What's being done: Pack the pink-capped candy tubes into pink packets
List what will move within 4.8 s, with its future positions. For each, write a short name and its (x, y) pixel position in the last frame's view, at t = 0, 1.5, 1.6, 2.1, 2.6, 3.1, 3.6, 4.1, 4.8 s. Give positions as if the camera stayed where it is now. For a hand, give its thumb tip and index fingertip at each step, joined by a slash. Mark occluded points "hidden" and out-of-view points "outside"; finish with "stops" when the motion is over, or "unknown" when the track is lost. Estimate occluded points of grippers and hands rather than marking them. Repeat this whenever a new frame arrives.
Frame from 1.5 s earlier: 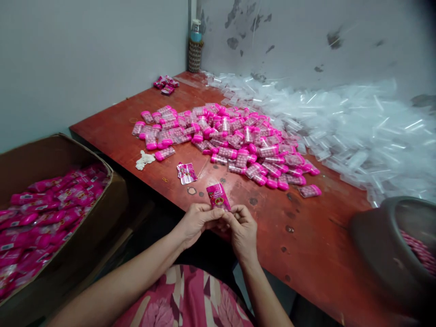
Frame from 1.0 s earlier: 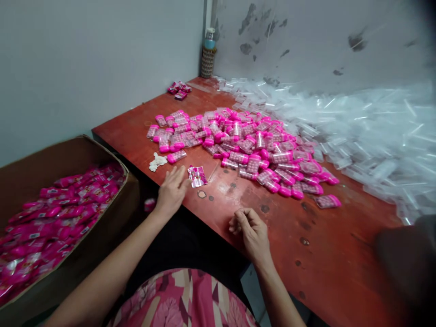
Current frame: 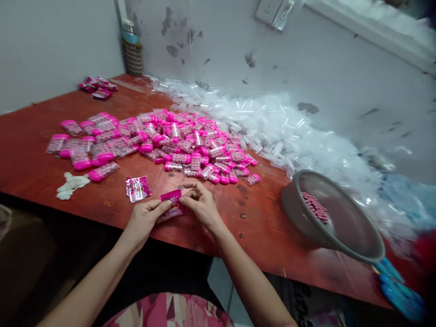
pink printed packet: (171, 203) (159, 201) (159, 202) (160, 203) (151, 207) outside hidden hidden hidden
pink-capped candy tube: (253, 180) (167, 223) (166, 223) (162, 225) (153, 231) outside hidden hidden hidden
pink printed packet: hidden hidden hidden hidden hidden (112, 198) (133, 189) (144, 199) (145, 215)
left hand: (171, 203)/(172, 198) (161, 204)/(167, 212) (167, 208)/(171, 214) (169, 213)/(172, 219) (161, 214)/(165, 221) (7, 246)/(48, 222) (140, 195)/(144, 187) (144, 205)/(143, 192) (152, 209)/(153, 211)
right hand: (182, 198)/(184, 188) (170, 228)/(171, 228) (169, 229)/(172, 228) (173, 229)/(176, 220) (169, 237)/(173, 229) (161, 228)/(167, 225) (162, 213)/(163, 217) (154, 194)/(159, 186) (202, 170)/(215, 171)

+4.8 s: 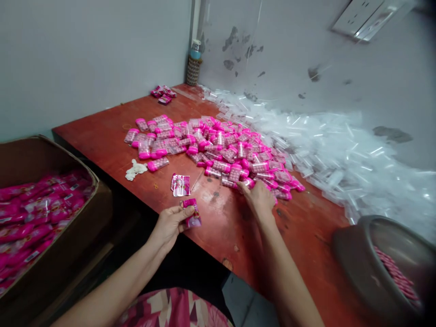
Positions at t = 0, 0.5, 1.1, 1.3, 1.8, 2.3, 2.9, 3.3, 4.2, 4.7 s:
pink printed packet: (191, 213) (187, 206) (190, 204) (187, 199) (192, 202) (190, 204) (187, 210) (180, 205) (212, 238) (205, 239)
pink-capped candy tube: hidden (234, 200) (201, 220) (199, 219) (199, 222) (198, 223) (194, 232) (197, 231) (220, 215) (220, 215)
left hand: (195, 208)/(194, 210) (187, 199)/(186, 202) (188, 199)/(188, 203) (190, 201)/(191, 208) (201, 209)/(199, 216) (198, 209)/(200, 216) (197, 216)/(201, 214) (192, 209)/(193, 208) (189, 219)/(194, 225) (206, 239)/(205, 245)
right hand: (243, 182)/(255, 186) (237, 201)/(235, 200) (202, 224)/(203, 220) (201, 222)/(201, 219) (201, 224)/(202, 221) (198, 227)/(201, 222) (196, 234)/(199, 231) (199, 236)/(201, 231) (216, 229)/(219, 224) (207, 223)/(212, 213)

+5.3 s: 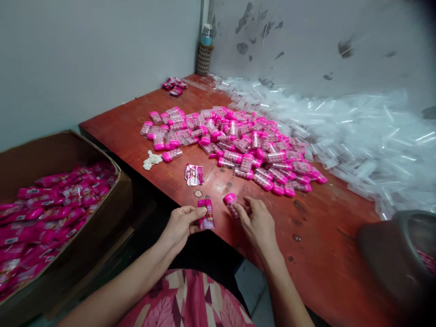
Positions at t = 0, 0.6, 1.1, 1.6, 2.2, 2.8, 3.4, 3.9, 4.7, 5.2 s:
pink printed packet: (205, 213) (206, 194) (210, 196) (210, 194) (216, 198) (209, 196) (206, 205) hidden hidden hidden
pink-capped candy tube: (232, 203) (218, 216) (216, 216) (216, 215) (218, 218) (213, 218) (211, 216) hidden hidden hidden
pink printed packet: hidden hidden hidden hidden hidden hidden hidden (192, 175) (204, 177) (208, 186)
left hand: (206, 209)/(203, 214) (203, 193)/(203, 196) (216, 201)/(215, 206) (221, 204)/(221, 209) (224, 214)/(223, 222) (218, 211)/(217, 218) (216, 217)/(216, 224) (110, 189)/(132, 174) (200, 185)/(205, 179) (209, 189)/(209, 191)
right hand: (236, 205)/(240, 200) (215, 222)/(213, 225) (213, 221)/(212, 224) (213, 221)/(214, 229) (213, 224)/(213, 233) (208, 224)/(209, 233) (217, 224)/(215, 226) (203, 212)/(203, 216) (209, 181)/(214, 175) (214, 184)/(220, 181)

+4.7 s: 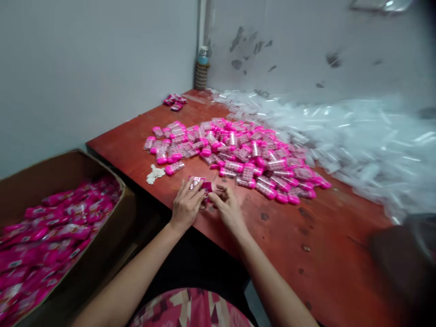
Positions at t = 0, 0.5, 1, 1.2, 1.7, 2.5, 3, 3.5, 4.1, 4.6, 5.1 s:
pink printed packet: (206, 189) (211, 199) (191, 198) (198, 200) (209, 209) (217, 216) (228, 237) (213, 213) (220, 207) (223, 208) (217, 211)
pink-capped candy tube: (266, 190) (266, 190) (266, 190) (265, 187) (264, 214) (256, 220) (257, 218) (239, 231) (226, 230) (227, 231) (222, 229)
left hand: (203, 197)/(207, 190) (212, 202)/(212, 203) (192, 200)/(192, 199) (199, 203)/(198, 202) (210, 210)/(209, 211) (219, 219)/(220, 221) (227, 231)/(227, 237) (211, 207)/(209, 210) (222, 211)/(222, 217) (231, 221)/(229, 226) (225, 223)/(227, 229)
right hand: (211, 194)/(216, 187) (216, 197)/(222, 192) (216, 185)/(220, 181) (253, 185)/(257, 181) (257, 211)/(272, 197) (250, 223)/(254, 205) (241, 227)/(244, 219) (240, 233)/(237, 238) (224, 233)/(219, 238) (225, 234)/(223, 240) (226, 236)/(227, 226)

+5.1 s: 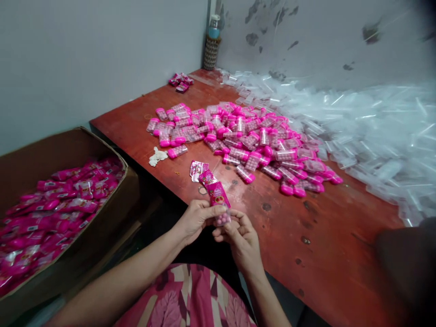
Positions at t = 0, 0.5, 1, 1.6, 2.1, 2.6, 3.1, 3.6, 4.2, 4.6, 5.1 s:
pink printed packet: (208, 179) (208, 179) (216, 183) (214, 194) (206, 195) (211, 184) (210, 183) (215, 184) (215, 187) (211, 194) hidden
pink-capped candy tube: (245, 174) (245, 174) (245, 174) (245, 176) (231, 182) (219, 204) (217, 204) (217, 208) (216, 207) (214, 206) hidden
left hand: (226, 209)/(227, 215) (169, 181)/(168, 168) (213, 188)/(217, 181) (216, 195)/(216, 199) (206, 184)/(206, 189) (205, 180)/(205, 184) (216, 188)/(215, 193) (221, 196)/(220, 205) (218, 199)/(219, 206) (217, 207)/(217, 215) (179, 175)/(178, 164)
right hand: (226, 222)/(227, 213) (219, 208)/(218, 212) (222, 186)/(225, 180) (244, 177)/(234, 169) (239, 183)/(231, 177) (218, 206)/(217, 200) (219, 206)/(217, 203) (222, 206)/(220, 204) (217, 215)/(218, 210) (215, 213)/(218, 213) (214, 202)/(213, 202)

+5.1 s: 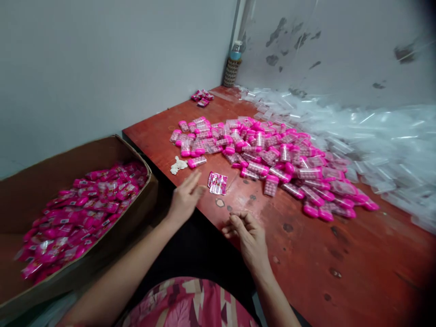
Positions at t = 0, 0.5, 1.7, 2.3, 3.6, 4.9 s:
pink printed packet: (217, 183) (224, 184) (222, 196) (231, 196) (215, 200) hidden
pink-capped candy tube: (270, 185) (270, 185) (245, 218) (235, 219) (221, 209) hidden
pink printed packet: hidden hidden hidden hidden (219, 182) (235, 201)
left hand: (201, 185)/(200, 174) (223, 195)/(229, 191) (222, 194)/(221, 197) (234, 201)/(232, 207) (216, 210)/(217, 214) (235, 204)/(235, 202)
right hand: (234, 216)/(232, 216) (236, 200)/(239, 193) (245, 218)/(240, 223) (232, 221)/(228, 226) (231, 217)/(233, 217) (241, 199)/(244, 190)

